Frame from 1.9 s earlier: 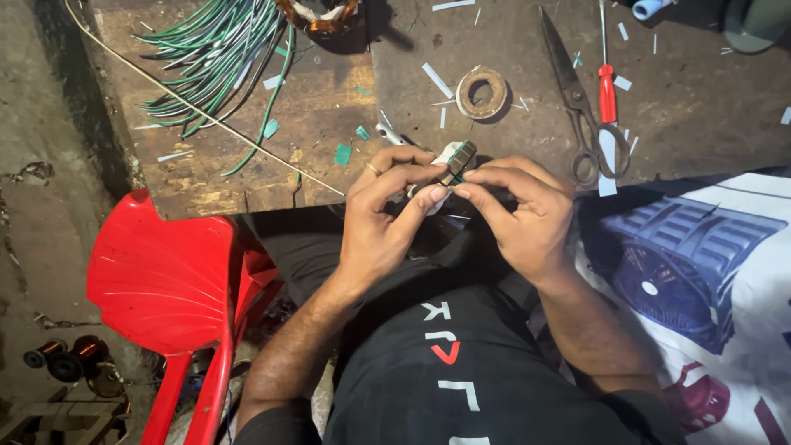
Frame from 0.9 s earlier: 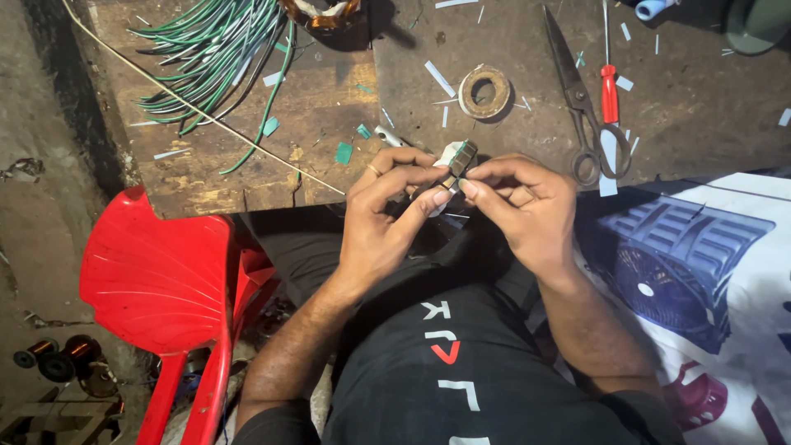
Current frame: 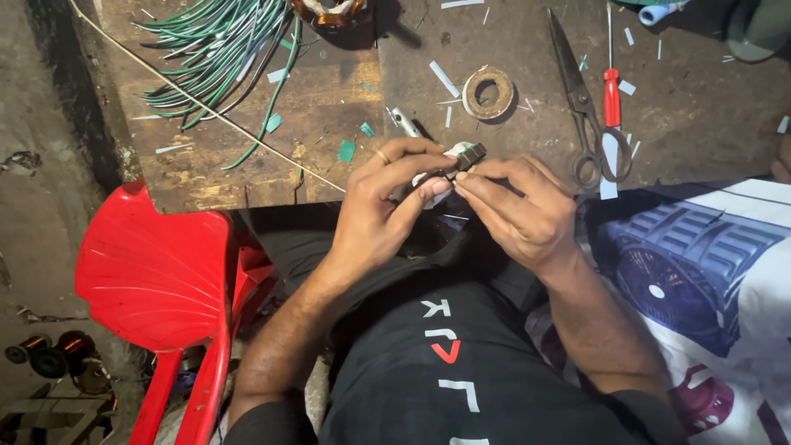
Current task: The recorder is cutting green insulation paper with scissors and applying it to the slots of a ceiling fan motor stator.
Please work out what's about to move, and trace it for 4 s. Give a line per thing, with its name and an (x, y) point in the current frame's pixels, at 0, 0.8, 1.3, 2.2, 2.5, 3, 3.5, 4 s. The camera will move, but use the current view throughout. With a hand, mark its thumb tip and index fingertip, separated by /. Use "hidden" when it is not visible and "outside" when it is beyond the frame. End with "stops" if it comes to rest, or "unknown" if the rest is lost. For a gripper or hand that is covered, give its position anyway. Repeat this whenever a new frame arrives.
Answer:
left hand: (445, 187)/(448, 162) (448, 173)/(439, 142) stops
right hand: (459, 188)/(462, 173) (464, 169)/(469, 145) (462, 172)/(462, 135) (460, 174)/(458, 144) stops

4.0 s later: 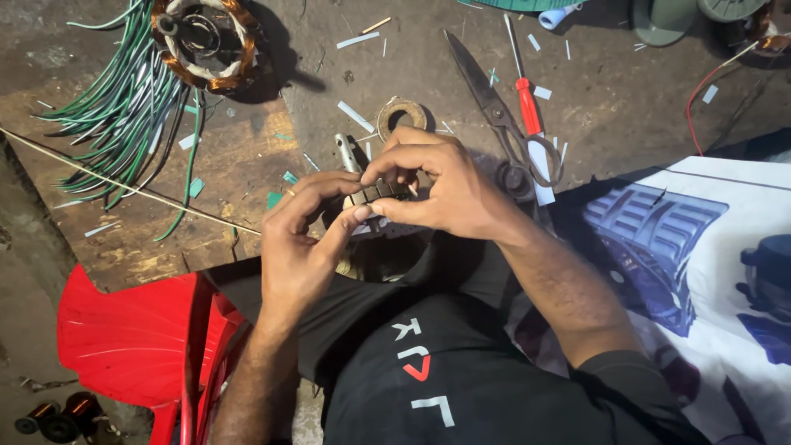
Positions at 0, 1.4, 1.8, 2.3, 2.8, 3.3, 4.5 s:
right hand: (381, 211)/(369, 182) (385, 211)/(376, 187) (389, 213)/(371, 182) (384, 212)/(370, 184) (388, 211)/(374, 183) (386, 211)/(374, 185) (412, 209)/(379, 203)

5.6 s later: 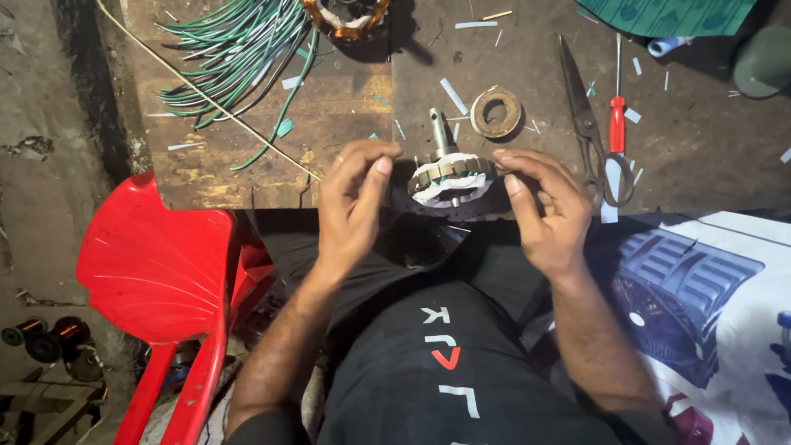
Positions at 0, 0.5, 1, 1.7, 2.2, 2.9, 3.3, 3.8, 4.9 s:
large green printed insulation paper sheet: (667, 16) (667, 16) (667, 16) (667, 16) (667, 16) (642, 12) outside outside (561, 179)
small green insulation paper piece: (353, 161) (353, 161) (353, 161) (358, 165) (369, 167) hidden hidden hidden hidden
left hand: (385, 164)/(396, 154) (415, 195)/(416, 171) (405, 203)/(400, 179) (359, 178)/(351, 156) (370, 185)/(365, 178) (556, 272)/(576, 259) (483, 261)/(490, 248) (567, 294)/(575, 286) (486, 246)/(483, 223)
right hand: (513, 180)/(508, 159) (502, 210)/(505, 173) (503, 211)/(514, 169) (517, 202)/(529, 168) (669, 117)/(684, 100) (701, 34)/(753, 11) unknown

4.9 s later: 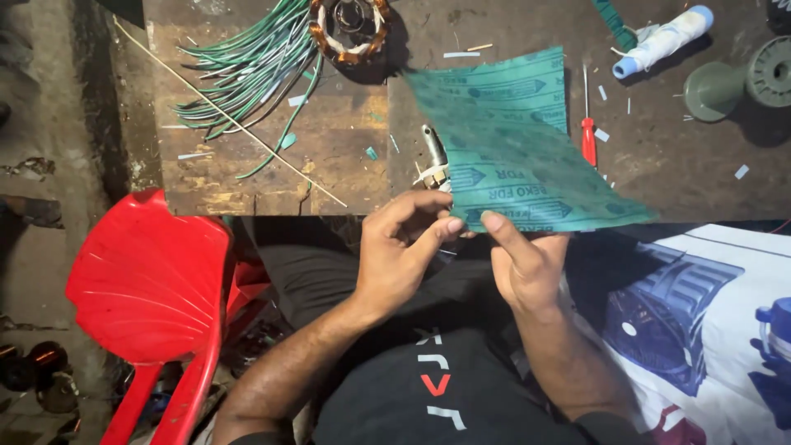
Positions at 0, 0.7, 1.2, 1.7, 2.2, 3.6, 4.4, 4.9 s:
large green printed insulation paper sheet: (513, 148) (511, 138) (509, 132) (507, 135) (508, 136) (507, 140) (519, 130) (470, 107)
left hand: (455, 223)/(452, 202) (452, 226)/(459, 217) (454, 232)/(459, 217) (453, 232)/(458, 218) (452, 235)/(457, 220) (449, 237)/(456, 225) (460, 225)/(457, 222) (448, 197)/(443, 190)
right hand: (489, 217)/(508, 180) (476, 224)/(493, 201) (474, 228)/(493, 200) (479, 227)/(494, 208) (477, 230)/(495, 206) (469, 229)/(484, 208) (581, 215)/(590, 182) (597, 200)/(598, 168)

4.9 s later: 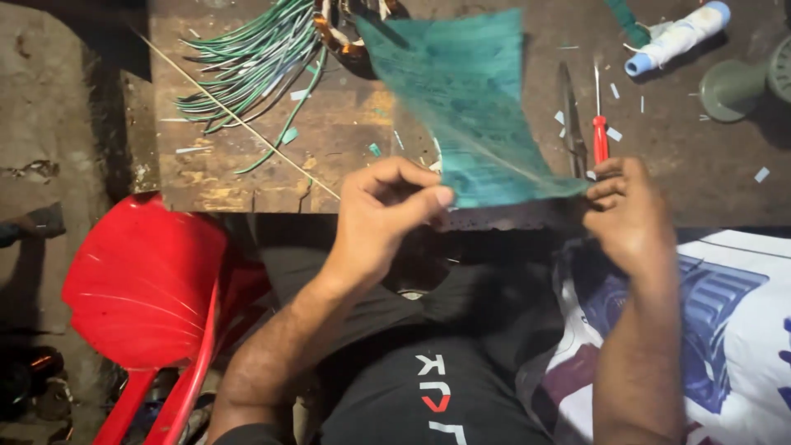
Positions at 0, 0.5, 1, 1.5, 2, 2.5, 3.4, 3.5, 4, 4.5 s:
large metal scissors: (575, 138) (516, 296) (443, 300) (441, 301) (447, 301) (455, 302) (452, 296) (450, 299) (455, 301) (451, 308)
large green printed insulation paper sheet: (467, 109) (458, 119) (458, 130) (463, 135) (472, 133) (469, 139) (473, 135) (464, 138) (484, 151) (485, 157)
small green insulation paper piece: hidden hidden (416, 229) (413, 232) (418, 233) (423, 236) (354, 168) stops
left hand: (446, 198)/(441, 191) (415, 221)/(414, 216) (408, 235)/(406, 229) (404, 235)/(402, 230) (409, 236)/(406, 232) (415, 239)/(412, 234) (380, 184)/(359, 140) (405, 202)/(380, 141) (423, 231)/(410, 175) (426, 248)/(415, 195)
right hand: (608, 204)/(608, 172) (486, 343)/(489, 338) (431, 350)/(442, 331) (434, 349)/(444, 331) (436, 346)/(448, 335) (439, 347)/(454, 334) (436, 342)/(446, 332) (435, 342)/(446, 333) (440, 346)/(451, 325) (433, 357)/(443, 334)

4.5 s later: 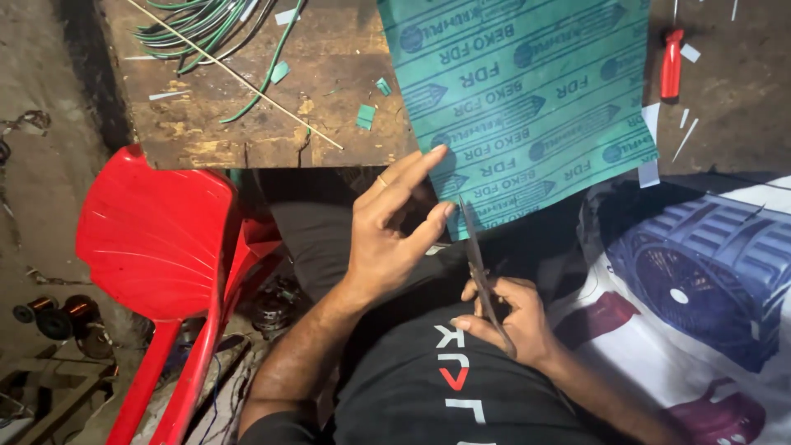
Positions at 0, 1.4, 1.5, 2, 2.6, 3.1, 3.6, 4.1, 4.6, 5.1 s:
large metal scissors: (478, 278) (476, 274) (476, 274) (480, 276) (482, 266) (484, 265) (481, 263) (482, 255) (479, 255) (487, 246)
large green printed insulation paper sheet: (525, 99) (516, 106) (514, 106) (520, 112) (529, 108) (527, 99) (528, 99) (531, 101) (534, 105) (559, 102)
left hand: (450, 211)/(438, 151) (452, 229)/(436, 169) (451, 229)/(439, 169) (448, 226)/(431, 161) (453, 229)/(436, 164) (449, 219)/(426, 151) (441, 202)/(415, 127) (445, 210)/(421, 134) (439, 196)/(413, 124) (451, 206)/(428, 125)
right hand: (457, 324)/(468, 299) (455, 319)/(470, 300) (455, 317)/(472, 300) (455, 318)/(469, 295) (456, 308)/(469, 292) (459, 307)/(477, 289) (453, 304)/(469, 287) (453, 302)/(469, 287) (450, 305)/(460, 291) (456, 293)/(473, 285)

